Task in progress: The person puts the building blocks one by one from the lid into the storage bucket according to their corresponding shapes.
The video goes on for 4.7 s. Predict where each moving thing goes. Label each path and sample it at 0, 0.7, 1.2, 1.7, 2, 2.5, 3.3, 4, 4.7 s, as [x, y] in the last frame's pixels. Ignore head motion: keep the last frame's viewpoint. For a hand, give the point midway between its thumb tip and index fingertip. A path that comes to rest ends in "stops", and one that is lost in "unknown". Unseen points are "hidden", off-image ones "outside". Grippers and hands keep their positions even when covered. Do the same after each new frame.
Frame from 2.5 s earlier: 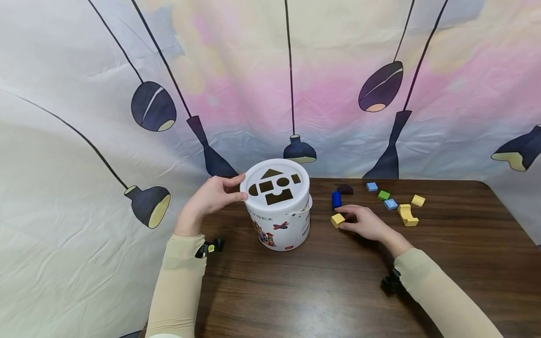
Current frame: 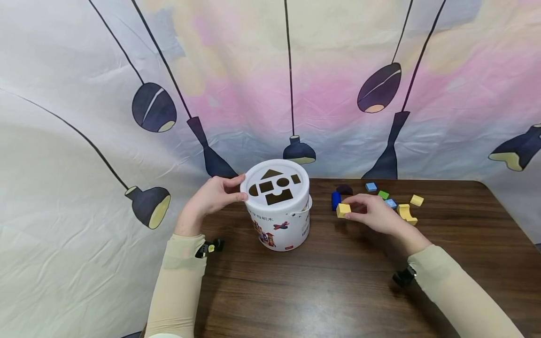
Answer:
yellow cube block: [343, 210] [341, 192] [327, 178] [292, 178] [280, 180] [274, 180] [266, 181] [265, 184] hidden
right hand: [338, 209] [335, 191] [320, 178] [285, 178] [273, 179] [267, 179] [259, 180] stops

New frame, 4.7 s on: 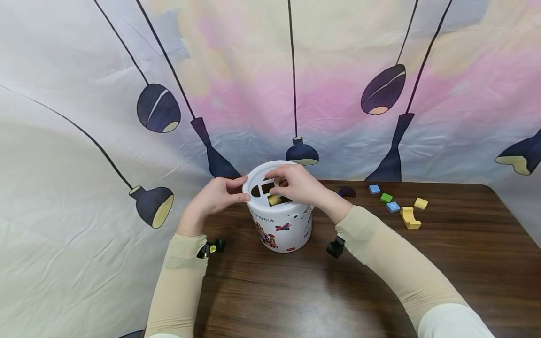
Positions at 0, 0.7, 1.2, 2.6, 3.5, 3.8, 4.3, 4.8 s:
right hand: [260, 184] [267, 179] [287, 171] [330, 194] [335, 199] [334, 200] [335, 203] [336, 205]

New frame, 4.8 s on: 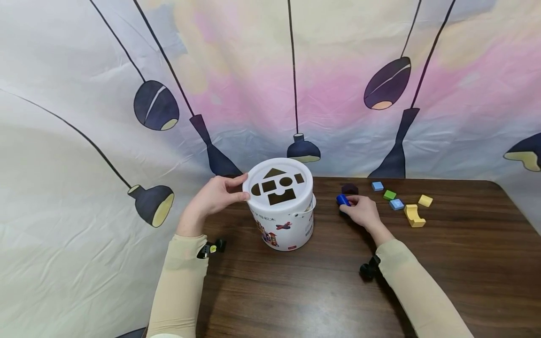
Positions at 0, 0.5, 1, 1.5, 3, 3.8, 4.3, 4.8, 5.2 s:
dark blue cylinder block: [343, 202] [346, 201] [347, 204] [348, 203] [335, 178] [317, 172] [305, 173] [294, 173] [288, 175]
right hand: [338, 202] [339, 199] [341, 200] [339, 197] [329, 173] [311, 166] [299, 167] [286, 168] [279, 171]

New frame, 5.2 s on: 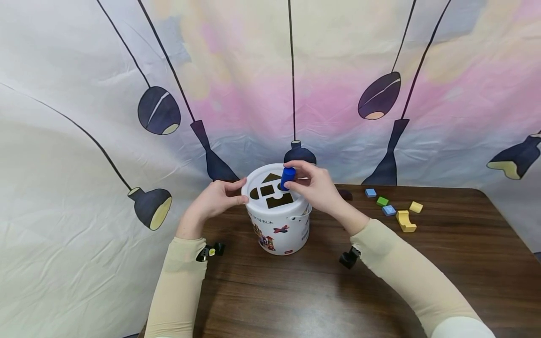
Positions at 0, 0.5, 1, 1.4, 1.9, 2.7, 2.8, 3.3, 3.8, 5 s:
right hand: [278, 175] [275, 173] [274, 176] [273, 177] [273, 179] [274, 180] [275, 182] [289, 185] [342, 192] [408, 218]

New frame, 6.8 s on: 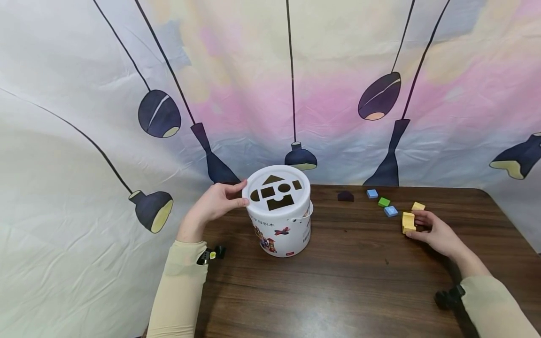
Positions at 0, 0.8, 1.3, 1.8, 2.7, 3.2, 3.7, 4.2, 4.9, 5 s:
yellow arch block: [408, 223] [415, 215] [406, 211] [396, 199] [356, 193] [333, 191] [312, 187] [289, 194] [279, 201] [279, 202]
right hand: [404, 221] [407, 217] [404, 215] [393, 204] [356, 197] [331, 195] [310, 190] [286, 195] [274, 201] [274, 202]

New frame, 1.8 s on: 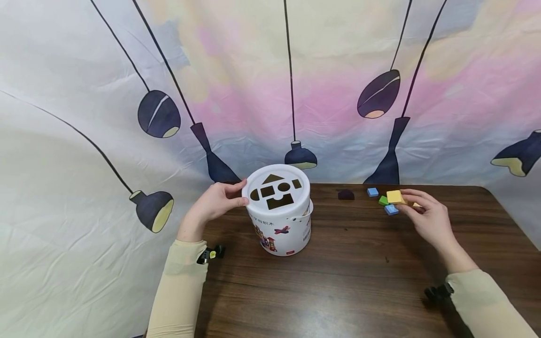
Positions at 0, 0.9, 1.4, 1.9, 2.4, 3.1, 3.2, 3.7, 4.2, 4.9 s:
yellow arch block: [396, 197] [356, 191] [333, 190] [311, 186] [288, 193] [277, 200] [277, 201] [278, 200] hidden hidden
right hand: [393, 202] [356, 196] [331, 193] [309, 189] [286, 195] [274, 200] [273, 201] [274, 201] [275, 201] [286, 197]

